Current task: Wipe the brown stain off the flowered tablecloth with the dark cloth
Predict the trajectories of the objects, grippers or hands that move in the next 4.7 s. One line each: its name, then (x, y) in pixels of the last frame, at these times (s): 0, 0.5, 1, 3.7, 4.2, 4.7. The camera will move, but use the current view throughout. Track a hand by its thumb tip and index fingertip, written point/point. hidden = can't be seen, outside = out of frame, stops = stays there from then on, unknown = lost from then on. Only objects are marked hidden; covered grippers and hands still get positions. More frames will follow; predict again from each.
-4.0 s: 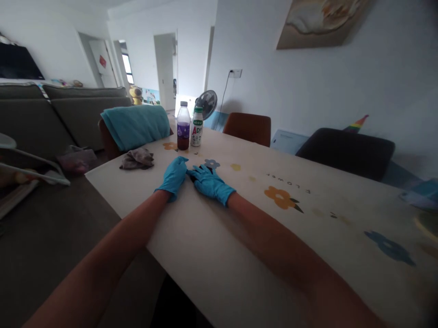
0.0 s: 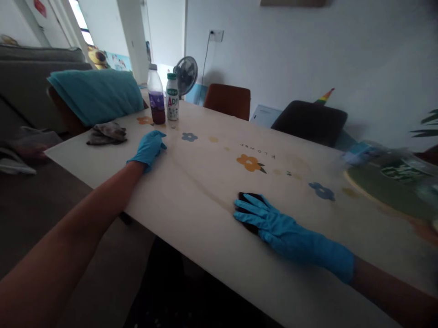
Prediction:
dark cleaning cloth: (251, 211) (190, 164) (185, 139) (190, 135) (185, 162) (234, 199)
right hand: (252, 228)/(231, 215) (187, 173)/(174, 169) (178, 140)/(174, 137) (182, 139)/(178, 134) (181, 173)/(170, 166) (233, 214)/(215, 201)

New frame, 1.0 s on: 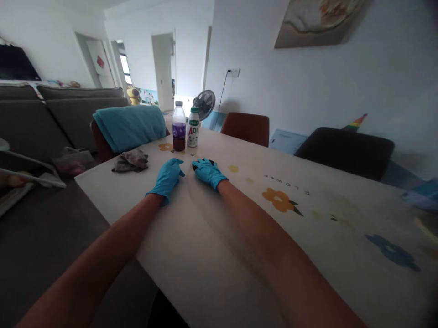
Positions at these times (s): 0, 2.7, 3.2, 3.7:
dark cleaning cloth: (203, 167) (208, 163) (202, 194) (263, 249)
right hand: (195, 168)/(191, 164) (199, 166)/(196, 160) (198, 206)/(186, 197) (262, 273)/(238, 249)

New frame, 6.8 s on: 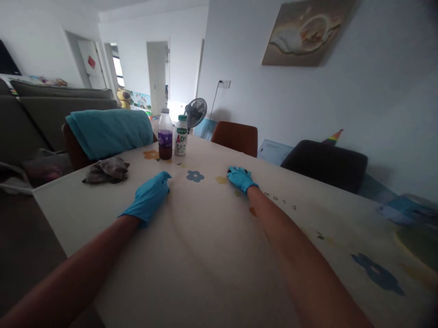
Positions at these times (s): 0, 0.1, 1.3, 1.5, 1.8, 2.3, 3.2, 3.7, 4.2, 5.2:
dark cleaning cloth: (238, 174) (223, 170) (271, 199) (279, 205) (309, 264) (245, 279) (193, 178) (276, 208) (328, 241) (194, 170)
right hand: (229, 174)/(226, 170) (215, 171)/(212, 166) unknown

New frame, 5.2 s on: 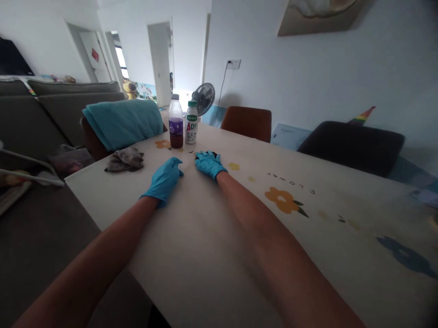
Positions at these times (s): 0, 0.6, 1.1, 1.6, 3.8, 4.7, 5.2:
dark cleaning cloth: (206, 159) (198, 191) (266, 267) (372, 289) (326, 259) (295, 184) (279, 167)
right hand: (196, 159)/(194, 155) (190, 202)/(181, 191) (268, 302)/(238, 278) (363, 313)/(325, 269) (310, 276)/(291, 243) (284, 185)/(278, 178) (268, 164)/(264, 162)

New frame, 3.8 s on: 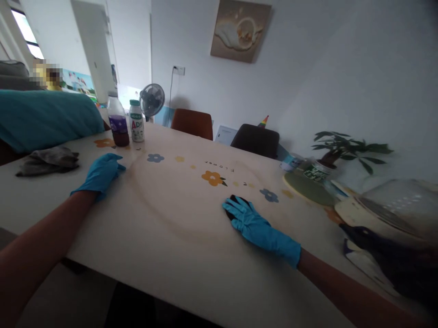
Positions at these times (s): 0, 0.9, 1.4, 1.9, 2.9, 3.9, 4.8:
dark cleaning cloth: (237, 208) (224, 167) (216, 156) (181, 156) (207, 209) (223, 163) (238, 215)
right hand: (229, 221)/(221, 205) (218, 168)/(215, 165) (208, 155)/(207, 154) (173, 157)/(171, 153) (203, 225)/(192, 211) (217, 164)/(214, 161) (242, 226)/(227, 210)

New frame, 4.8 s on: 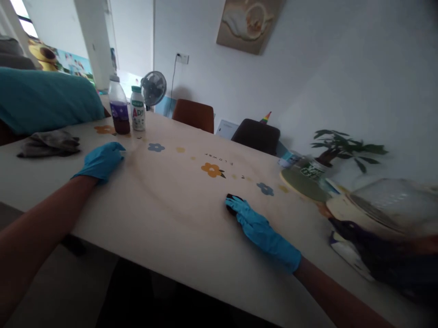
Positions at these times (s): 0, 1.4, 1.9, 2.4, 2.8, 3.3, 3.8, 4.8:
dark cleaning cloth: (235, 205) hidden (189, 141) (154, 144) (142, 157) (170, 194) (199, 204) (191, 147)

